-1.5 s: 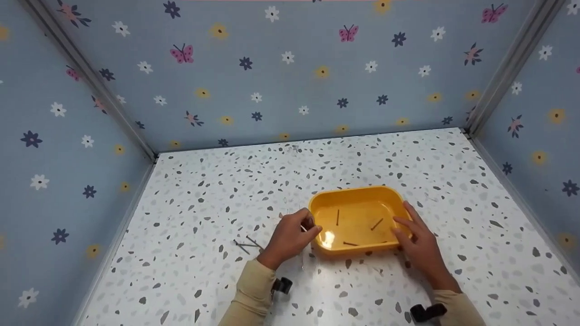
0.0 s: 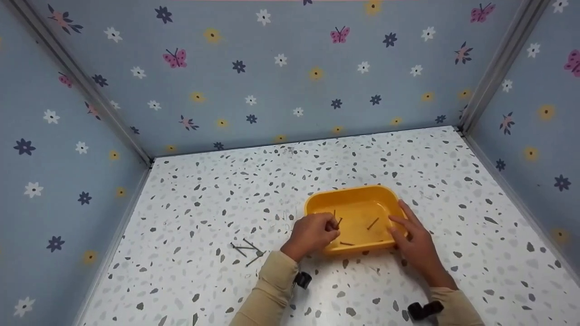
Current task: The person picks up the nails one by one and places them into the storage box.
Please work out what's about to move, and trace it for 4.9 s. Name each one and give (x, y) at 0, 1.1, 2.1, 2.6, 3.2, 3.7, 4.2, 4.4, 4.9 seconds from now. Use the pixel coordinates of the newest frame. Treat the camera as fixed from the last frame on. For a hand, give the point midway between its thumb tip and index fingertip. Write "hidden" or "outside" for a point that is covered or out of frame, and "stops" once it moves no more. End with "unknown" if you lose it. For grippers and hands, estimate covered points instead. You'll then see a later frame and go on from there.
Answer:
thin metal nail: (339, 223) (345, 233) (340, 241) stops
left hand: (332, 227) (335, 233) (336, 226) (333, 220) (321, 224) (305, 224) (287, 228) (282, 232) (271, 241)

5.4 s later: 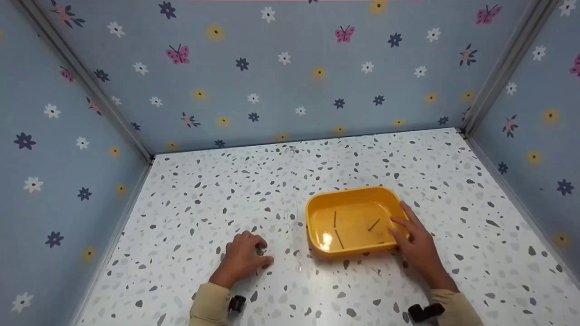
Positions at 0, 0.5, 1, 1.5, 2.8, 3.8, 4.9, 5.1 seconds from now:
thin metal nail: hidden hidden hidden hidden (247, 236) (260, 232) (295, 224) (303, 224)
left hand: (263, 249) (256, 246) (242, 243) (234, 247) (242, 238) (255, 217) (283, 213) (291, 213)

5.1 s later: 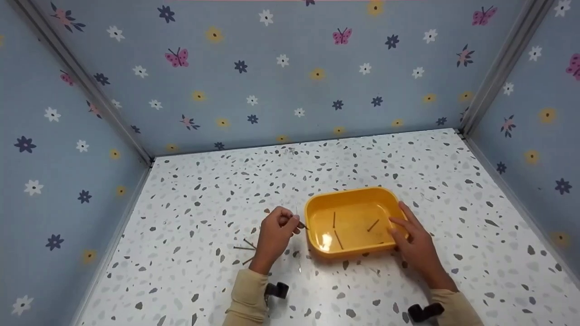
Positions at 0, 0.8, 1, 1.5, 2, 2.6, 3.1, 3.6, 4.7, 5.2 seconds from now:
thin metal nail: (302, 225) (320, 229) (323, 228) (328, 230) (335, 233) (346, 231) (350, 230) (355, 234) stops
left hand: (290, 214) (314, 219) (316, 218) (324, 217) (332, 221) (345, 219) (348, 219) (351, 224) (353, 231) (345, 229)

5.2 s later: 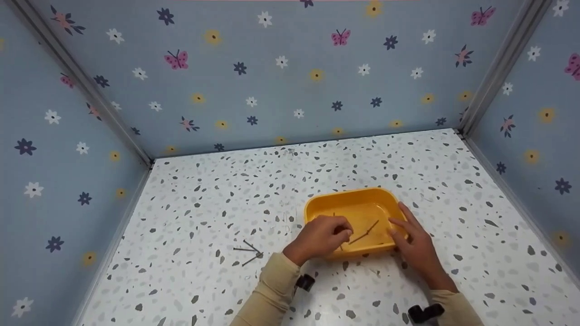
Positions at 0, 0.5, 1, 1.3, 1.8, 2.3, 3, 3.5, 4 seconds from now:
left hand: (345, 230) (328, 224) (304, 228) (287, 234) (270, 241) (257, 246) (241, 243) stops

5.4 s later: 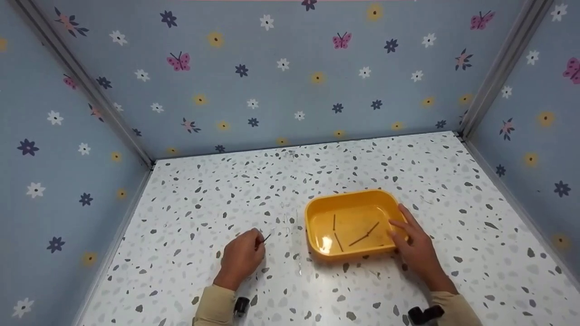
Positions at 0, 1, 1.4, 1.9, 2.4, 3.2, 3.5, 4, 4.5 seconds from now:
thin metal nail: (265, 239) (273, 237) (281, 237) (291, 234) (304, 226) (329, 218) (343, 223) (353, 227) (354, 230)
left hand: (256, 239) (272, 234) (279, 232) (290, 229) (303, 225) (327, 220) (340, 227) (347, 231) (347, 232)

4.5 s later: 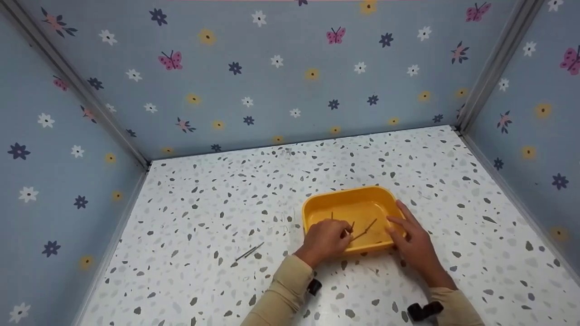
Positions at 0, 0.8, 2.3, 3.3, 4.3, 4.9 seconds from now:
thin metal nail: (352, 227) hidden (350, 245) stops
left hand: (345, 230) (344, 230) (317, 232) (260, 244) (246, 247) (246, 245)

